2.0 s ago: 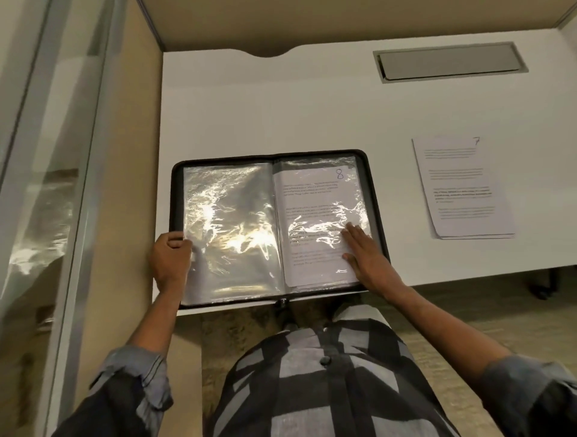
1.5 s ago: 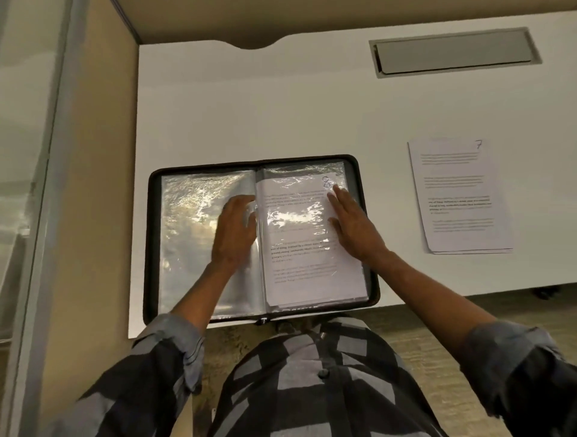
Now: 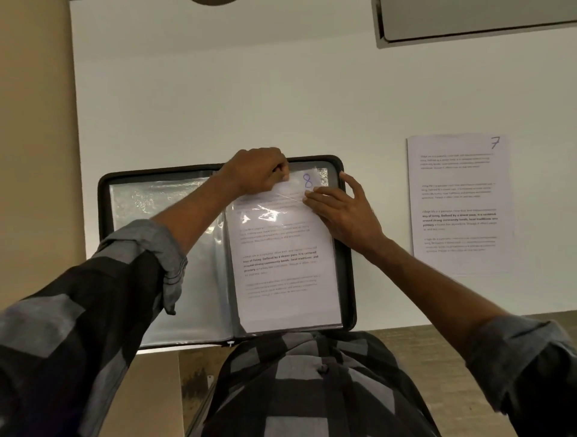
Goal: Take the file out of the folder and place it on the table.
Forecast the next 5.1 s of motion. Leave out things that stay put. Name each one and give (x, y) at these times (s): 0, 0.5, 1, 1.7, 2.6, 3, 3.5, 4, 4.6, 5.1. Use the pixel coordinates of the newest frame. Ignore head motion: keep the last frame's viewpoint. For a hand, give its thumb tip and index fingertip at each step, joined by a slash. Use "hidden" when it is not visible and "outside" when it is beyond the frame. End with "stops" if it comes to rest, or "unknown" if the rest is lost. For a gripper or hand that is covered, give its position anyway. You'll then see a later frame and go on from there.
printed sheet numbered 8: (283, 250) (277, 169) (269, 116) (302, 51) (454, 219) (461, 215) (462, 208) stops
left hand: (283, 174)/(282, 176) (276, 87)/(272, 88) (232, 135)/(215, 122) (242, 88)/(244, 81) (399, 232)/(400, 220) (425, 231)/(417, 217) (435, 224)/(417, 206) (407, 231)/(390, 207) (313, 292)/(285, 254) (274, 292)/(276, 266)
right hand: (317, 211)/(308, 196) (318, 144)/(322, 132) (316, 97)/(319, 92) (367, 89)/(373, 70) (512, 229)/(518, 209) (515, 224)/(516, 207) (508, 214)/(522, 193) (428, 239)/(437, 207) (333, 288)/(331, 254) (328, 285)/(339, 253)

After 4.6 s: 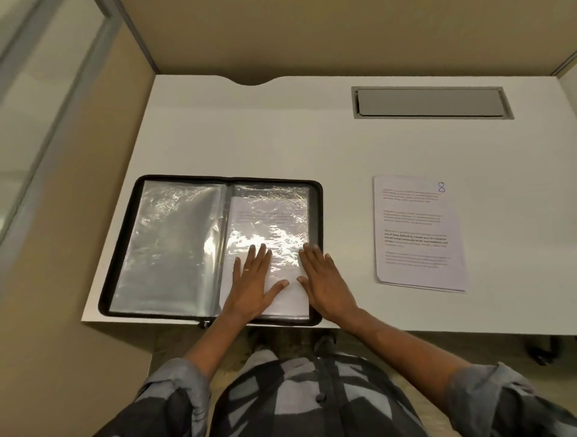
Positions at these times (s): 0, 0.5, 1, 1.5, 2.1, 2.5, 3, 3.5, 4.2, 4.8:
printed sheet numbered 1: (263, 252) (263, 252) (263, 252) (263, 252) (263, 252) (263, 252) (263, 252) (264, 254) (269, 191) (276, 134)
left hand: (285, 279)/(266, 247) (251, 271)/(257, 252) (143, 275)/(150, 255) (133, 274)/(120, 255) (230, 237)/(222, 210) (261, 214)/(259, 190) (262, 216)/(256, 206) (261, 197)/(265, 197) (267, 142)/(265, 144) (241, 154)/(237, 149)
right hand: (301, 275)/(304, 249) (296, 269)/(309, 248) (211, 271)/(227, 240) (241, 273)/(257, 246) (278, 264)/(292, 235) (287, 258)/(296, 218) (288, 259)/(298, 216) (282, 252)/(299, 214) (292, 182)/(312, 167) (305, 139)/(307, 136)

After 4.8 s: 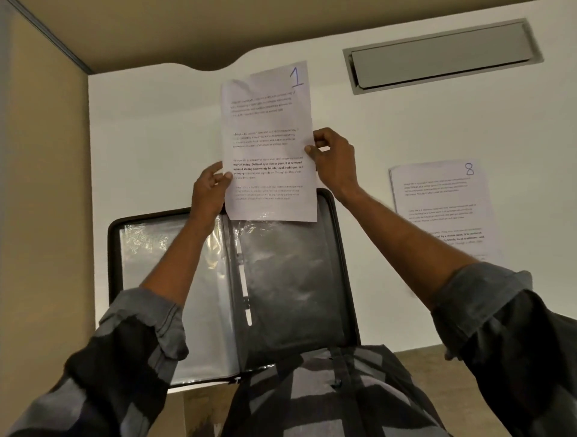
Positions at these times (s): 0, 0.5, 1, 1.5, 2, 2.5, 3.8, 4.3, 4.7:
printed sheet numbered 1: (269, 144) (259, 113) (379, 206) (446, 231) stops
left hand: (230, 175)/(222, 167) (215, 163)/(215, 155) (316, 228)/(320, 226) (408, 260)/(403, 252) (419, 259)/(403, 248) (379, 277)/(365, 253) (125, 358)/(138, 338) (133, 365)/(117, 353) (147, 360)/(140, 350)
right hand: (307, 147)/(309, 142) (318, 127)/(321, 117) (422, 239)/(430, 219) (506, 249)/(494, 223) (496, 242)/(501, 217) (421, 269)/(417, 236) (204, 357)/(198, 316) (193, 373)/(179, 335) (185, 362)/(181, 322)

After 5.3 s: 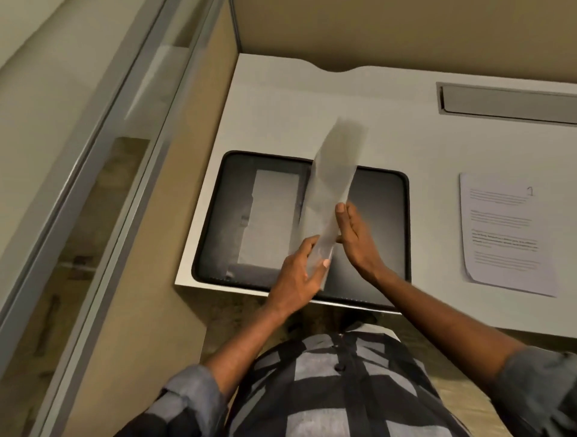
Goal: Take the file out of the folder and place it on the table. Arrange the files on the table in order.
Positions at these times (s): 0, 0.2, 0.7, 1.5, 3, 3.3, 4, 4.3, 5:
printed sheet numbered 1: (505, 232) (505, 232) (505, 232) (505, 232) (505, 234) (511, 235) (527, 230) (529, 217) (412, 152)
clear plastic folder sleeves: (326, 198) (343, 208) (352, 234) (343, 231) stops
left hand: (334, 261)/(327, 237) (357, 264)/(355, 242) (325, 257)/(331, 240) (342, 240)/(338, 215) (480, 251)/(457, 225) (478, 252)/(459, 229) (498, 240)/(476, 230) (502, 231)/(491, 232) (374, 156)/(377, 150)
right hand: (341, 208)/(332, 203) (373, 205)/(368, 195) (391, 232)/(405, 217) (356, 257)/(368, 231) (532, 260)/(555, 246) (564, 248)/(568, 246) outside outside (456, 158)/(454, 151)

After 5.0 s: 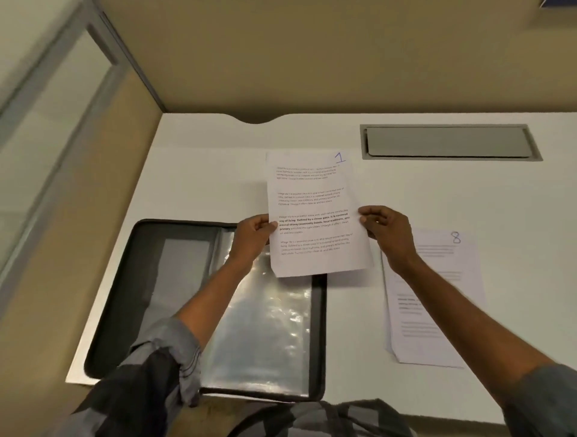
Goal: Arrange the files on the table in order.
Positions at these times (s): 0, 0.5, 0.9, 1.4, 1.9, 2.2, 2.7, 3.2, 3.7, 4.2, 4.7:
printed sheet numbered 8: (433, 296) (433, 296) (433, 296) (433, 296) (433, 296) (433, 296) (433, 296) (433, 296) (391, 286) (376, 279) (397, 289)
printed sheet numbered 1: (316, 214) (205, 169) (193, 166) stops
printed sheet numbered 7: hidden hidden hidden hidden hidden hidden hidden hidden (458, 299) (453, 297) (478, 299)
left hand: (271, 224)/(274, 217) (170, 176)/(169, 171) (163, 174)/(154, 163) (185, 181)/(174, 165) (196, 181)/(189, 164) (235, 214)/(231, 193) (342, 302)/(332, 269) (400, 340)/(394, 303) (382, 336)/(385, 301) (425, 337)/(407, 299) (467, 337)/(434, 298)
right hand: (358, 220)/(356, 212) (239, 175)/(239, 167) (214, 179)/(218, 168) (204, 188)/(211, 175) (212, 186)/(225, 172) (251, 216)/(264, 197) (367, 306)/(379, 278) (424, 349)/(445, 320) (466, 316)/(488, 305) (464, 298)/(465, 296) (497, 292)/(511, 286)

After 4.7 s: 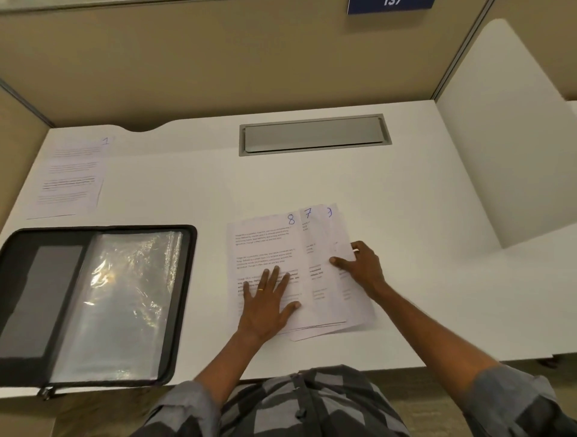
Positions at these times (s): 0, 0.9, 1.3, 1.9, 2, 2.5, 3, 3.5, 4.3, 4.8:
printed sheet numbered 8: (265, 270) (261, 274) (261, 276) (250, 282) (251, 282) (243, 284) (239, 288) stops
printed sheet numbered 2: (353, 284) (365, 291) (358, 277) (362, 278) (362, 277) (369, 275) (387, 274) (429, 253) (326, 223) (179, 175)
printed sheet numbered 7: (318, 268) (321, 269) (318, 270) (307, 275) (307, 275) (300, 277) (293, 296) stops
printed sheet numbered 4: hidden hidden hidden (341, 269) (340, 269) (338, 273) (337, 253) stops
printed sheet numbered 5: hidden hidden hidden (349, 270) (349, 270) (350, 274) (350, 253) stops
left hand: (298, 302)/(285, 273) (286, 310)/(274, 278) (306, 305)/(307, 281) (297, 319)/(295, 289) (302, 315)/(299, 285) (299, 320)/(294, 287) (311, 310)/(302, 279) (379, 274)/(365, 263) (273, 232)/(274, 229) (141, 192)/(144, 189)
right hand: (330, 260)/(346, 254) (339, 258)/(343, 262) (341, 257)/(357, 263) (361, 274)/(366, 264) (360, 279)/(365, 266) (375, 283)/(380, 276) (407, 276)/(409, 270) (474, 260)/(468, 251) (360, 228)/(356, 219) (215, 179)/(217, 169)

